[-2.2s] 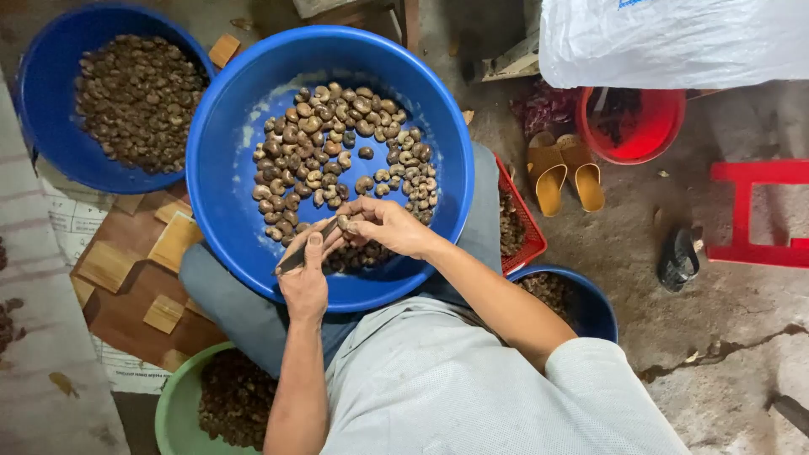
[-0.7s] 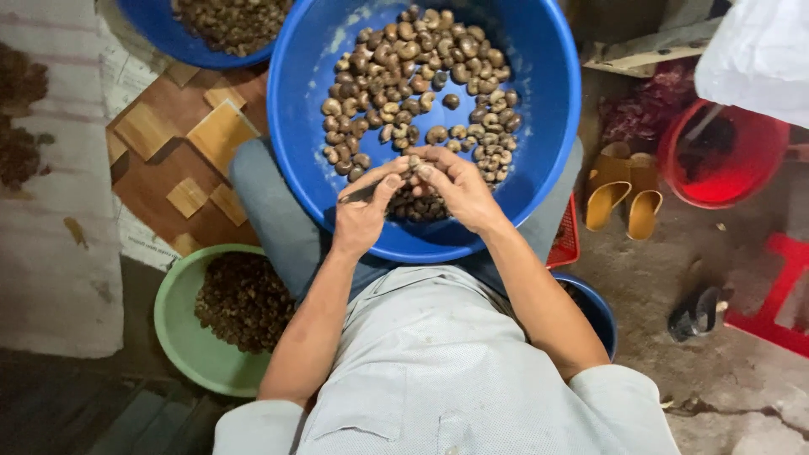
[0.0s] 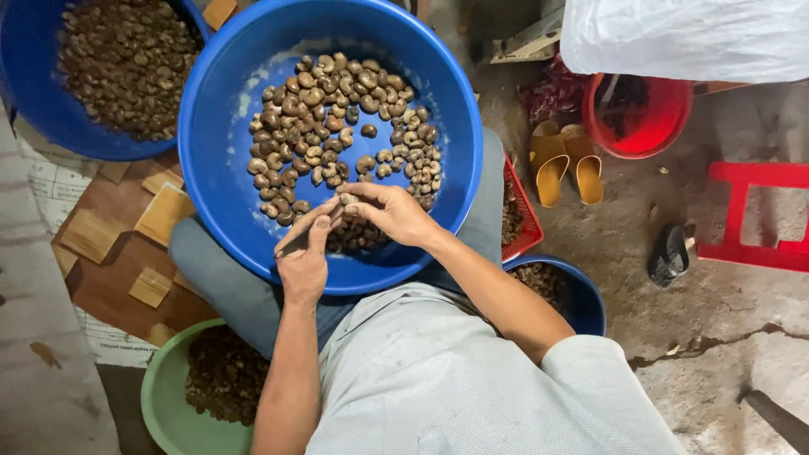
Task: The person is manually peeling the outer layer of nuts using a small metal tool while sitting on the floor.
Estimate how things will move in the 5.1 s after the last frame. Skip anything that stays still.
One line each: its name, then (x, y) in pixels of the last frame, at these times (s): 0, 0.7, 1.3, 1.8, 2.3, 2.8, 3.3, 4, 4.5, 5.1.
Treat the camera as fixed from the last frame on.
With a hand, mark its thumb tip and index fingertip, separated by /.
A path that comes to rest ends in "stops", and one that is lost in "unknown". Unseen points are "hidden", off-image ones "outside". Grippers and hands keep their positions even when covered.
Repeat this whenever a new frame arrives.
small metal peeling knife: (307, 234) (304, 233) (311, 236) (310, 235) (308, 234) (312, 234) (317, 211) (326, 201) (307, 215) (310, 222)
left hand: (321, 218)/(332, 204) (314, 220)/(322, 205) (324, 218)/(333, 202) (325, 221)/(334, 206) (319, 219)/(331, 205) (325, 217)/(333, 204) (337, 198)/(343, 185) (331, 188)/(329, 168) (327, 194)/(342, 176) (336, 201)/(344, 188)
right hand: (350, 206)/(342, 187) (356, 197)/(340, 185) (354, 203)/(337, 195) (354, 203)/(340, 191) (365, 205)/(355, 189) (540, 248)/(546, 254) (548, 196)/(555, 185) (362, 157)/(357, 152) (364, 183)/(354, 161) (363, 203)/(356, 174)

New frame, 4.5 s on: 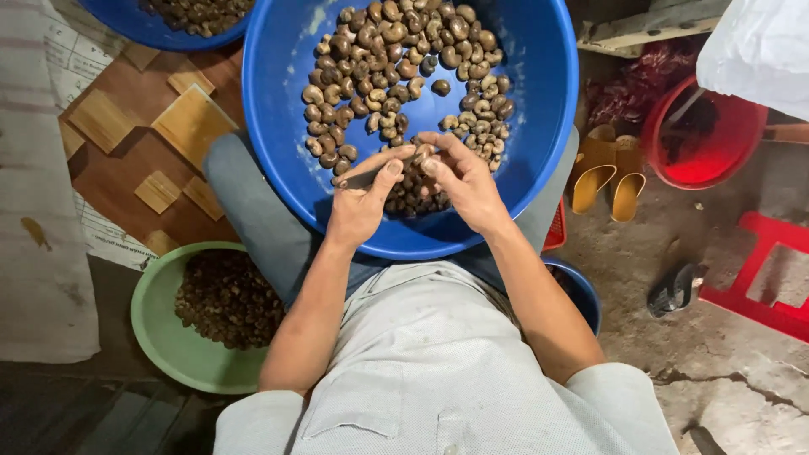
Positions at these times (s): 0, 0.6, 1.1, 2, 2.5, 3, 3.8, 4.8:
small metal peeling knife: (365, 179) (366, 187) (369, 188) (379, 188) (377, 182) (379, 186) (379, 183) (382, 193)
brown cashew nut: (425, 153) (422, 164) (436, 174) hidden hidden hidden hidden hidden
left hand: (394, 163)/(412, 147) (400, 172)/(411, 160) (394, 174)/(407, 168) (404, 178)/(409, 171) (402, 176)/(404, 166) (406, 181)/(410, 170) stops
right hand: (432, 160)/(425, 134) (422, 181)/(423, 148) (432, 191)/(435, 158) (625, 231)/(637, 222) unknown

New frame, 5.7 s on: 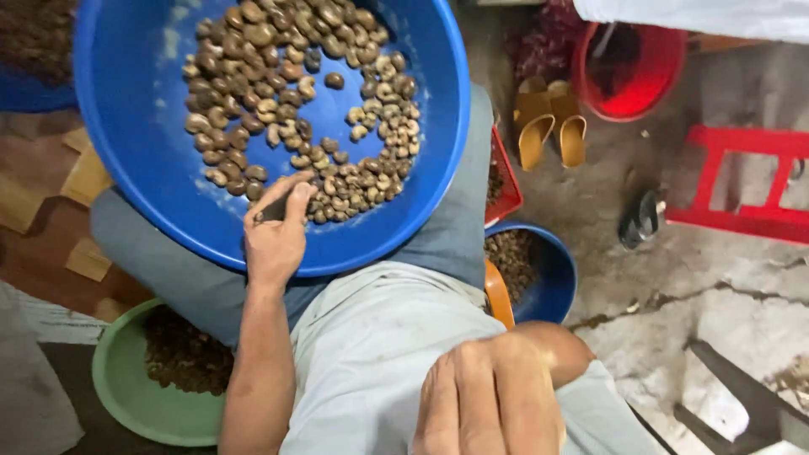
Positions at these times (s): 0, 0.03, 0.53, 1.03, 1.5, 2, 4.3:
white paper tissue: hidden hidden (426, 194) (385, 359) hidden hidden hidden
right hand: (553, 433)/outside (553, 413)/outside (465, 200)/(439, 181) (423, 350)/(422, 323) outside unknown

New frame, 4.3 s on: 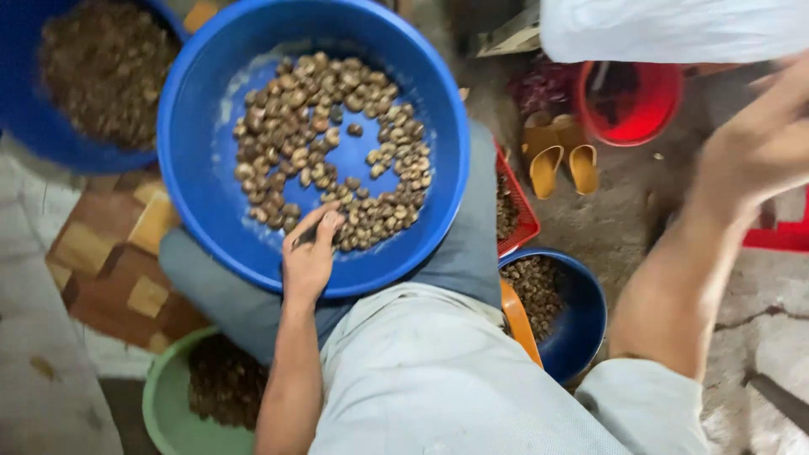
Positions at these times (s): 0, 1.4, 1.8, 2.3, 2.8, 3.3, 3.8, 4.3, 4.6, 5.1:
small metal peeling knife: (310, 233) (288, 230) (305, 227) (300, 235) (305, 234) (305, 233) (301, 237) (301, 236) (299, 236) (305, 230)
brown cashew nut: hidden hidden (339, 191) (342, 200) (345, 202) (341, 195) (350, 197) (356, 194) (508, 202) hidden
left hand: (331, 219)/(336, 206) (301, 211)/(307, 194) (312, 212)/(325, 195) (318, 216)/(329, 200) (323, 219)/(333, 200) (329, 213)/(335, 200) (321, 213)/(327, 193) (327, 215)/(333, 200) (321, 215)/(327, 202) (331, 211)/(337, 203)

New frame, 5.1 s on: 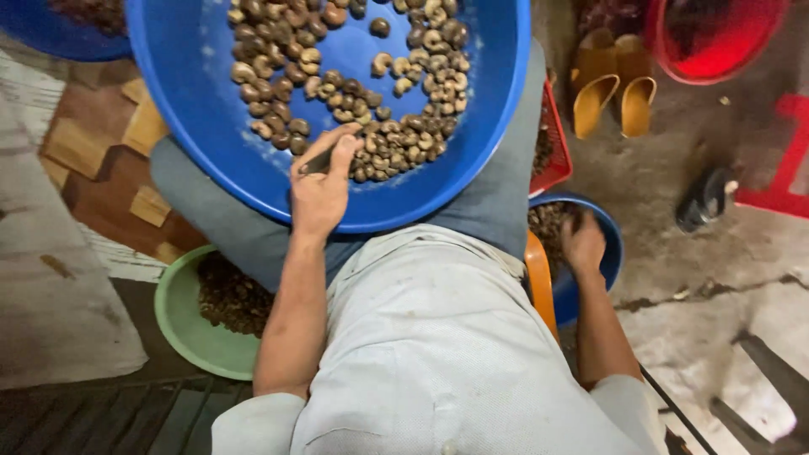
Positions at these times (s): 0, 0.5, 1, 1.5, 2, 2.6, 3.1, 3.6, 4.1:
small metal peeling knife: (320, 161) (316, 157) (325, 163) (319, 161) (310, 174) (301, 167) (306, 171) stops
brown cashew nut: hidden hidden hidden hidden (359, 125) (350, 133) stops
left hand: (351, 140)/(359, 130) (341, 134)/(350, 119) (350, 144)/(355, 128) (341, 145)/(345, 124) (327, 150)/(339, 124) (316, 149)/(333, 130) (323, 150)/(337, 132) (318, 149)/(329, 126) (325, 152)/(336, 130)
right hand: (567, 221)/(580, 216) (408, 253)/(370, 265) (456, 212)/(447, 213) outside (362, 127)/(354, 108) (358, 142)/(351, 115) (358, 143)/(351, 114) (352, 148)/(343, 108) (355, 151)/(354, 110)

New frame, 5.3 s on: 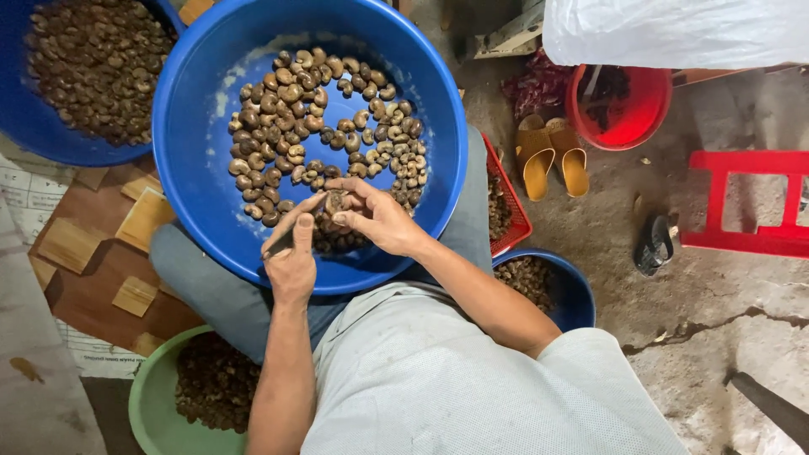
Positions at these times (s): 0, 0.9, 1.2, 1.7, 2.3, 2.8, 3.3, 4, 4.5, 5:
small metal peeling knife: (288, 235) (296, 236) (307, 234) (312, 232) (281, 198) (313, 177) (297, 183) (323, 198) stops
brown cashew nut: (335, 201) (461, 176) hidden hidden hidden hidden hidden hidden hidden hidden
brown cashew nut: hidden hidden hidden hidden hidden hidden (357, 143) (370, 176) stops
left hand: (307, 216)/(317, 199) (315, 215)/(322, 201) (329, 213)/(338, 202) (335, 216)/(341, 209) (306, 180)/(319, 176) (327, 163)/(339, 154) (305, 169)/(323, 153) (341, 183)/(355, 171) stops
right hand: (341, 211)/(330, 182) (454, 190)/(461, 159) (523, 245)/(533, 245) (527, 240)/(541, 228) (444, 99)/(458, 63) (379, 113)/(369, 91) (358, 151)/(357, 129) (375, 180)/(368, 157) (376, 179)/(364, 161) (367, 187)/(362, 165)

